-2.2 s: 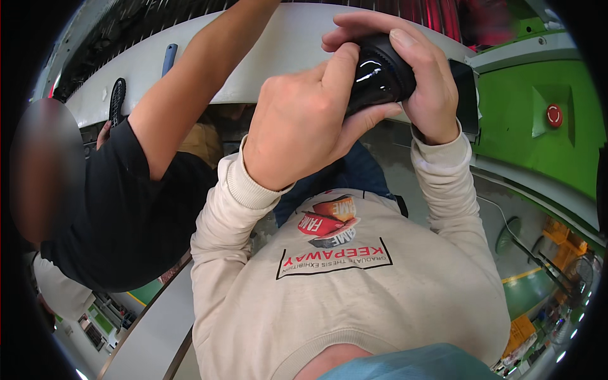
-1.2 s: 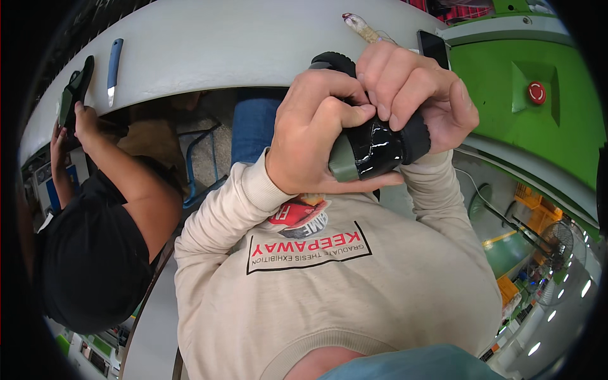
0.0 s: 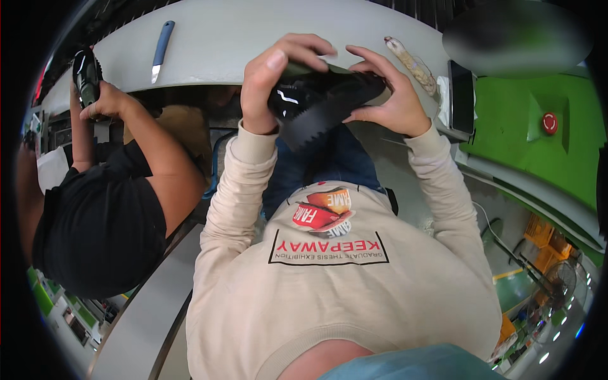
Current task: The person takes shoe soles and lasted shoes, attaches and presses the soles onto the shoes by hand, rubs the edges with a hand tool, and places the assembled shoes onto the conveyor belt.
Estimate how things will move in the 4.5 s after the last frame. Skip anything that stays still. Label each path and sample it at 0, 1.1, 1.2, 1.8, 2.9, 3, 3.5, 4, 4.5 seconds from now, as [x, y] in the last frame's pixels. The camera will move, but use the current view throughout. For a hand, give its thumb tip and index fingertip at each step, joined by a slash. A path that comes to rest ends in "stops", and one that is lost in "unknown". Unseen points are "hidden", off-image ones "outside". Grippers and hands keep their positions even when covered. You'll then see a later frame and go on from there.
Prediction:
black patent buckle shoe on green last: [323, 100] [330, 57] [331, 57] [359, 59] [320, 53] [319, 58] [320, 62] [321, 65] [316, 67]
left hand: [284, 62]/[322, 60] [333, 79]/[304, 19] [333, 78]/[305, 19] [358, 81]/[355, 29] [304, 72]/[272, 19] [306, 75]/[280, 30] [313, 81]/[279, 32] [308, 85]/[275, 38] [305, 94]/[274, 43]
right hand: [345, 123]/[352, 48] [344, 76]/[353, 45] [344, 75]/[357, 38] [345, 80]/[365, 39] [351, 85]/[358, 20] [347, 88]/[354, 28] [338, 102]/[368, 33] [335, 120]/[362, 33] [334, 99]/[355, 40]

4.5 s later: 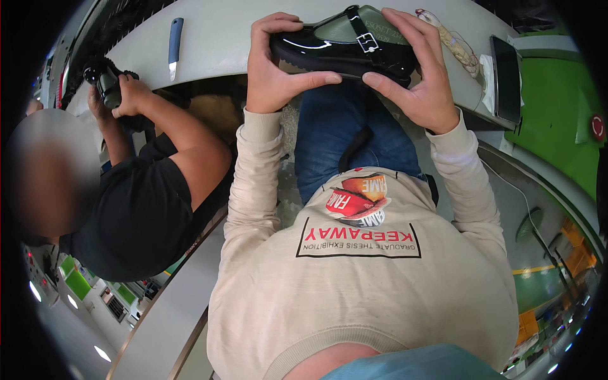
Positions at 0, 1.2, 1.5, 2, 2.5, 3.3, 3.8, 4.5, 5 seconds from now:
black patent buckle shoe on green last: [344, 46] [335, 54] [347, 75] [341, 83] [367, 89] [333, 38] [337, 38] [310, 47] [310, 54]
left hand: [335, 75]/[294, 23] [398, 95]/outside [393, 96]/[352, 35] [394, 95]/[329, 52] [399, 94]/[352, 40] outside outside outside outside
right hand: [367, 80]/[383, 14] [334, 104]/outside [345, 111]/[354, 15] [372, 104]/[358, 24] [358, 121]/[357, 39] [349, 103]/[364, 22] [348, 95]/[367, 22] [325, 96]/[336, 29] [327, 102]/[334, 26]

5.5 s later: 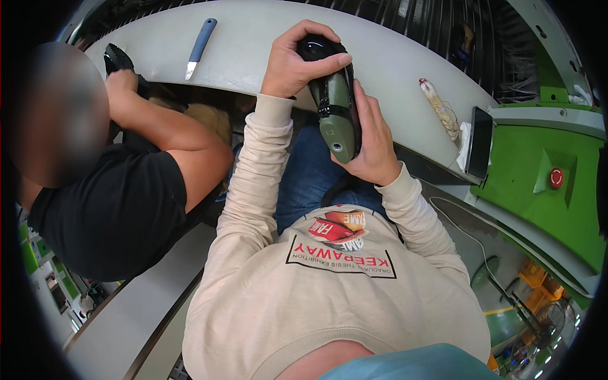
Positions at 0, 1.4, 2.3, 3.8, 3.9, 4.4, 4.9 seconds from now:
black patent buckle shoe on green last: [333, 97] [370, 88] hidden hidden hidden hidden hidden
left hand: [349, 62]/[336, 41] [303, 30]/[333, 41] [316, 34]/[325, 39] [342, 50]/[337, 50] [357, 46]/[352, 45] [345, 52]/[341, 51] [344, 53]/[339, 52]
right hand: [337, 144]/[360, 79] [407, 94]/[360, 87] unknown

